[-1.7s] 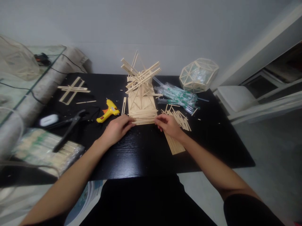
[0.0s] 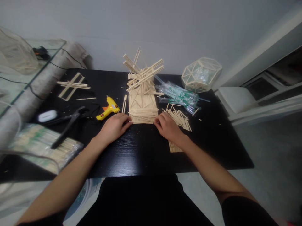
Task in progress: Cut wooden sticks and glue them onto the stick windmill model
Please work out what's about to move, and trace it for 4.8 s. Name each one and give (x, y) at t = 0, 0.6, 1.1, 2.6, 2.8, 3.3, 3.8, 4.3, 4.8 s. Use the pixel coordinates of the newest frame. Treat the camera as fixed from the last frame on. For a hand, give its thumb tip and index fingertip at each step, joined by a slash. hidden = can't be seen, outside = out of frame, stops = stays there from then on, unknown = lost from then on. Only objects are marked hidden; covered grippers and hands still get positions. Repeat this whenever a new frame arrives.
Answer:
pair of thin wooden sticks: hidden hidden (143, 120) (143, 135) (144, 140) (142, 142) stops
left hand: (132, 122)/(131, 123) (133, 122)/(131, 117) (129, 116)/(132, 113) (139, 123)/(136, 123) (141, 127)/(138, 126) (141, 130)/(140, 129) (141, 130)/(142, 129) (133, 133)/(134, 130) (139, 133)/(139, 129)
right hand: (155, 121)/(155, 124) (156, 119)/(156, 121) (152, 124)/(153, 126) (143, 142)/(144, 136) (142, 144)/(145, 135) (140, 147)/(138, 142) (139, 149)/(140, 146) (144, 159)/(141, 151) (142, 157)/(141, 151)

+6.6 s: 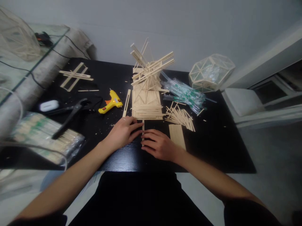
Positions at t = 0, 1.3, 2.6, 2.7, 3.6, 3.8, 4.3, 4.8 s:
pair of thin wooden sticks: (143, 134) (143, 134) (143, 135) (143, 135) (147, 144) (145, 141) (144, 134) (145, 133)
left hand: (141, 130)/(144, 124) (142, 130)/(144, 124) (140, 131)/(142, 127) (140, 132)/(140, 129) (143, 146)/(144, 139) (143, 141)/(146, 135) (142, 137)/(146, 129) (142, 137)/(146, 127)
right hand: (142, 147)/(141, 145) (143, 147)/(141, 145) (148, 144)/(140, 141) (151, 142)/(142, 141) (148, 152)/(146, 147) (146, 158)/(144, 150) (143, 148)/(144, 143) (145, 147)/(142, 143)

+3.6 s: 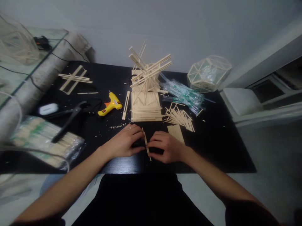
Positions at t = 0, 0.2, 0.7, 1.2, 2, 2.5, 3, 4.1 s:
pair of thin wooden sticks: (147, 145) (145, 142) (144, 136) (144, 135) (144, 135) (143, 135) (142, 139) (144, 135)
left hand: (143, 147)/(144, 141) (143, 143)/(145, 136) (141, 139)/(146, 130) (142, 138)/(146, 129) (142, 139)/(146, 130) (142, 139)/(143, 133) (144, 141)/(141, 139) (142, 139)/(144, 132)
right hand: (148, 153)/(146, 148) (146, 159)/(144, 152) (143, 149)/(144, 144) (144, 148)/(142, 144) (146, 148)/(143, 145) (150, 143)/(145, 144) (148, 139)/(144, 133) (143, 148)/(142, 139)

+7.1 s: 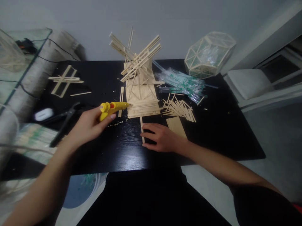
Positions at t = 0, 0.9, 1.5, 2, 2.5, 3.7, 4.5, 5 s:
yellow hot glue gun: (111, 109) (123, 115) (123, 116) (121, 115) (123, 116) (114, 112) (108, 104) (107, 108)
left hand: (114, 116)/(110, 116) (127, 121)/(120, 125) (127, 121)/(120, 125) (126, 121)/(120, 123) (127, 122)/(121, 125) (118, 118)/(112, 120) (116, 112)/(115, 107) (139, 133)/(143, 125)

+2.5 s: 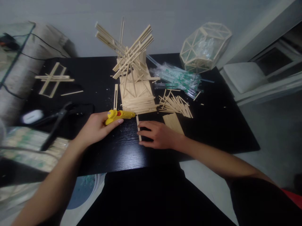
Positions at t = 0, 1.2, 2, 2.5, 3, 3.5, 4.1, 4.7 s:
yellow hot glue gun: (118, 115) (109, 111) (102, 103) (100, 107) stops
left hand: (122, 121)/(117, 124) (112, 117)/(107, 119) (111, 111)/(109, 106) (136, 131)/(139, 123) (136, 130)/(139, 123) (137, 130)/(139, 124) (136, 132)/(138, 122) (138, 136)/(140, 121)
right hand: (140, 142)/(138, 135) (140, 142)/(138, 135) (140, 143)/(138, 136) (140, 142)/(138, 135) (140, 142)/(138, 135) (140, 143)/(137, 133) (142, 140)/(140, 128) (142, 139)/(137, 125)

